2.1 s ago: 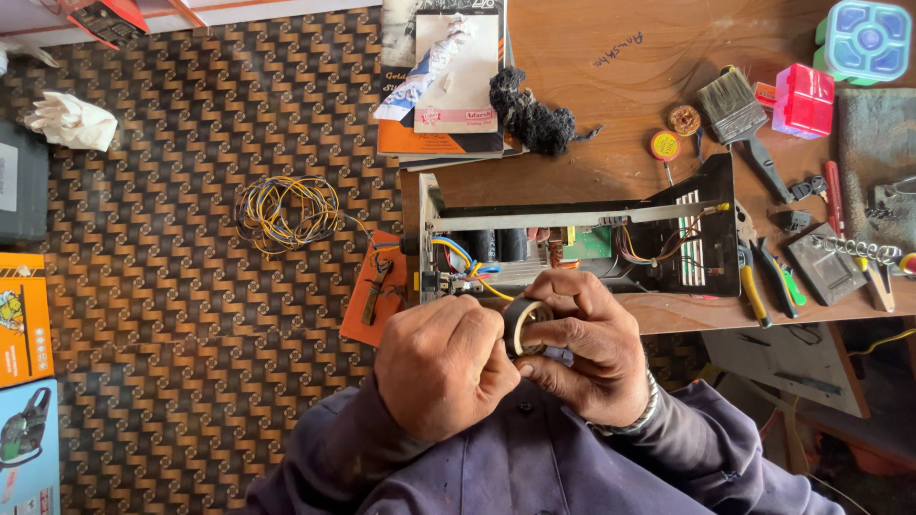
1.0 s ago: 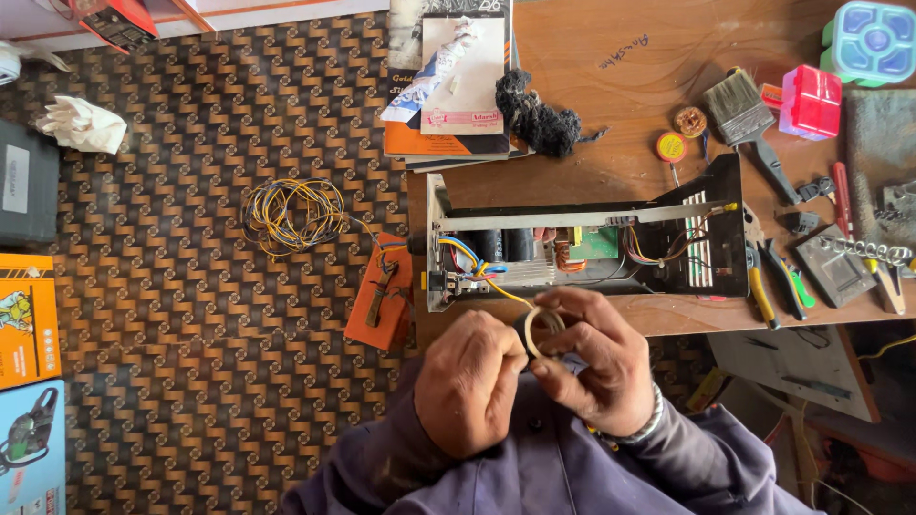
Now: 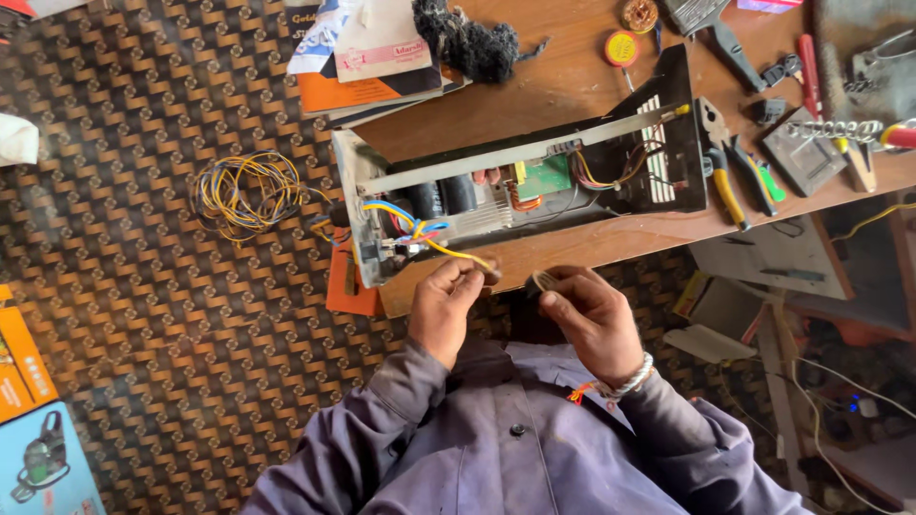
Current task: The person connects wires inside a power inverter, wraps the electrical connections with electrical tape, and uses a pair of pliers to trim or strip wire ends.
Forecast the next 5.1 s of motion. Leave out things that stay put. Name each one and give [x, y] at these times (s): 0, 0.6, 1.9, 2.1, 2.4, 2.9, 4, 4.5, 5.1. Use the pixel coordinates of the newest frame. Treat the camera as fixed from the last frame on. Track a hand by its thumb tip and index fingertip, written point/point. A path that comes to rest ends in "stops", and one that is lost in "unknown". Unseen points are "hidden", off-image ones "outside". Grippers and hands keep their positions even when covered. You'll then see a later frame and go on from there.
small black electrical tape roll: [542, 286] [500, 289] [486, 308] [482, 315] [466, 302] [453, 294] [469, 300] [462, 322] [463, 334]
yellow inverter lead with white connector: [461, 255] [454, 266] [444, 263] [444, 263] [446, 258] [450, 257] [444, 255] [442, 258] [433, 261]
left hand: [482, 274]/[492, 271] [476, 306]/[481, 295] [470, 304]/[482, 304] [465, 302]/[477, 301] [465, 304]/[456, 300] [468, 300]/[445, 265] [446, 280]/[483, 293] [445, 352]/[470, 296] [475, 295]/[480, 306]
right hand: [547, 295]/[546, 296] [499, 299]/[514, 287] [487, 297]/[495, 293] [482, 296]/[489, 287] [480, 293]/[486, 278] [488, 293]/[484, 294] [497, 291]/[494, 284] [499, 292]/[490, 277] [486, 297]/[480, 284]

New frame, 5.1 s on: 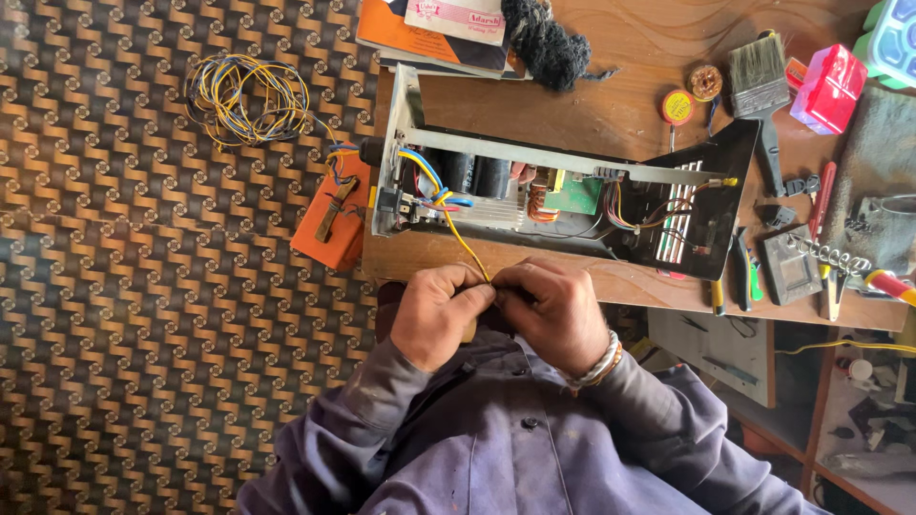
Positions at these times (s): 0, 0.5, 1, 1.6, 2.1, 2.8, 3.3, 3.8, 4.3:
small black electrical tape roll: [467, 326] [467, 314] [468, 303] [485, 291] [481, 293] [476, 295] [546, 321] [550, 315] hidden
yellow inverter lead with white connector: [467, 246] [463, 251] [488, 241] [507, 236] [540, 234] [522, 236] [495, 218] stops
left hand: [489, 290]/[491, 302] [485, 301]/[482, 303] [460, 288]/[477, 286] [476, 281]/[487, 285] [468, 290]/[471, 300] [478, 319]/[499, 309] [536, 312]/[553, 256] [536, 295]/[545, 292] [495, 317]/[499, 303]
right hand: [502, 296]/[499, 281] [493, 307]/[493, 294] [517, 298]/[512, 279] [531, 280]/[530, 282] [574, 265]/[563, 273] [534, 272]/[547, 275] [578, 327]/[571, 295] [579, 351]/[585, 309] [720, 310]/[779, 286]

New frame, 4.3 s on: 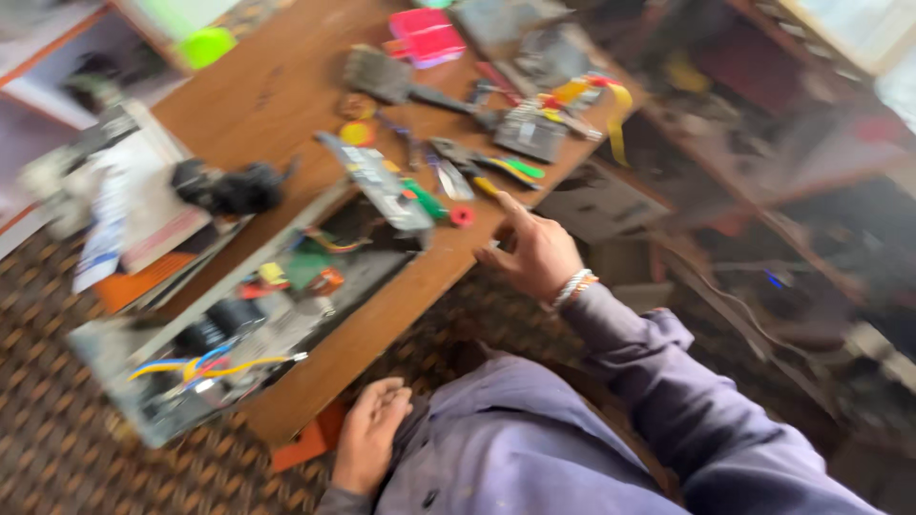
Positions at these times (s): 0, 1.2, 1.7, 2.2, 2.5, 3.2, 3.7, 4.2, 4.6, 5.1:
cream masking tape roll with red core: hidden hidden hidden hidden hidden [393, 439] [352, 435] [278, 429] [256, 443] [266, 438]
left hand: [402, 399]/[403, 384] [472, 392]/[461, 383] unknown
right hand: [482, 254]/[498, 202] [706, 258]/[716, 251] [708, 195]/[719, 192] [683, 200]/[687, 193] [625, 249]/[618, 237] [450, 467]/[423, 439] [422, 437]/[392, 418] [360, 455]/[329, 430] [322, 490]/[297, 452] [321, 488]/[298, 460]

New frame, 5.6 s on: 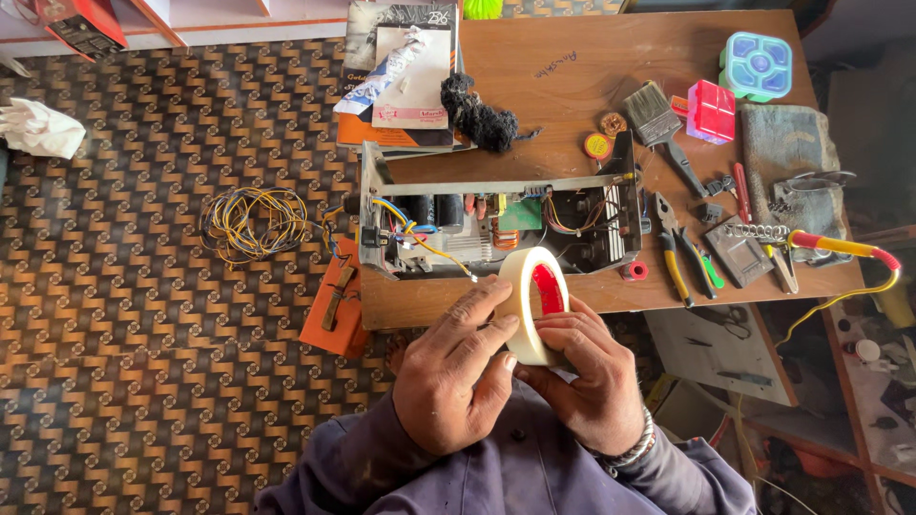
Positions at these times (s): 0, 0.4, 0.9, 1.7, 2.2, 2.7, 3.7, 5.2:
cream masking tape roll with red core: [534, 305] [532, 312] [534, 319] [532, 323] [549, 323] [549, 320] [551, 325] [494, 295]
left hand: [503, 355]/[511, 309] [501, 344]/[496, 332] [501, 348]/[493, 325] [501, 354]/[510, 335] [522, 347]/[522, 326] [519, 366]/[512, 360] [461, 304]/[463, 294] [456, 306]/[465, 307]
right hand: [513, 375]/[530, 339] [514, 382]/[529, 343] [520, 384]/[530, 352] [533, 390]/[540, 352] [539, 391]/[553, 348] [547, 387]/[560, 342] [543, 352]/[547, 316] [468, 297]/[483, 283]

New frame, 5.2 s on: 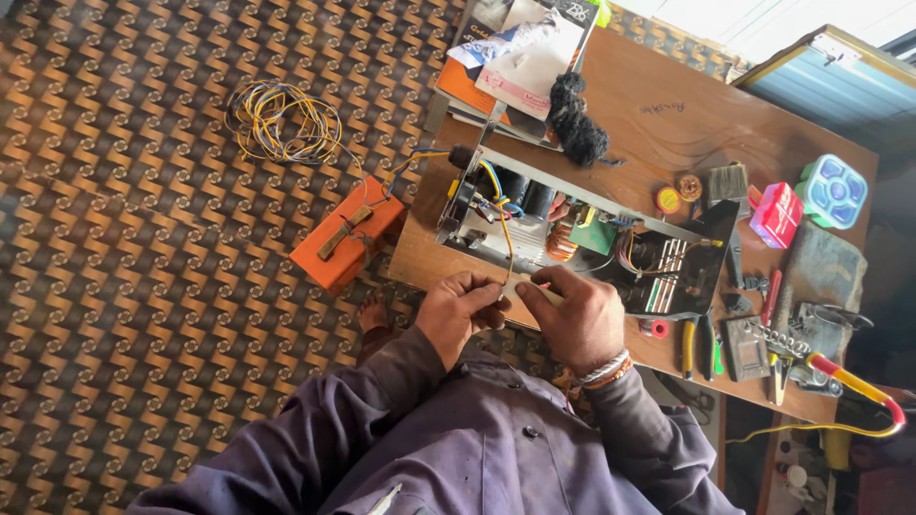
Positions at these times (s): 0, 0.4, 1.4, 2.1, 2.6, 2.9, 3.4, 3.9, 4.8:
cream masking tape roll with red core: [545, 295] [543, 295] [519, 305] [517, 293] [517, 299] [483, 311] [491, 334] [506, 334] [557, 296]
yellow inverter lead with white connector: [510, 246] [511, 249] [519, 247] [525, 252] [535, 255] [537, 255] [544, 248] [552, 239] [525, 243]
left hand: [492, 288]/[499, 291] [493, 286]/[500, 290] [505, 291]/[487, 293] [517, 323]/[539, 259] [512, 325]/[540, 279] [512, 321]/[520, 294] [514, 270]/[527, 296] [515, 246]/[539, 287] [519, 260]/[526, 269]
right hand: [520, 287]/[538, 278] [515, 292]/[535, 284] [524, 289]/[523, 280] [530, 291]/[539, 293] [540, 295]/[548, 294] [535, 296]/[536, 298] [538, 307]/[542, 291] [535, 340]/[547, 289] [565, 291]/[576, 259]

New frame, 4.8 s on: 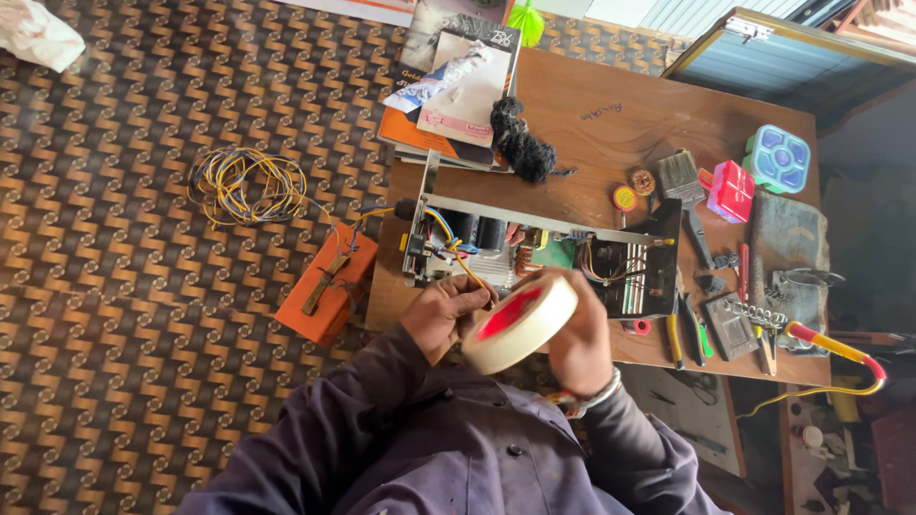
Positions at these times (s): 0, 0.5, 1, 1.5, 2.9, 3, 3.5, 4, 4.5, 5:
cream masking tape roll with red core: [520, 322] [546, 293] [518, 300] [500, 311] [489, 324] [477, 340] [465, 345] [445, 338] [461, 354] [451, 361]
left hand: [483, 291]/[492, 299] [491, 315]/[492, 308] [493, 317]/[490, 299] [488, 313]/[498, 306] [492, 313]/[502, 300] [490, 311]/[501, 307] [492, 310]/[482, 310] [453, 312]/[462, 299] [478, 348]/[486, 307] [486, 351]/[476, 309]
right hand: [526, 316]/[530, 284] [540, 297]/[528, 287] [500, 312]/[477, 321] [482, 328]/[472, 346] [507, 327]/[507, 314] [506, 326]/[507, 315] [508, 323]/[509, 308] [493, 324]/[490, 310] [489, 326]/[483, 316] [481, 322]/[481, 325]

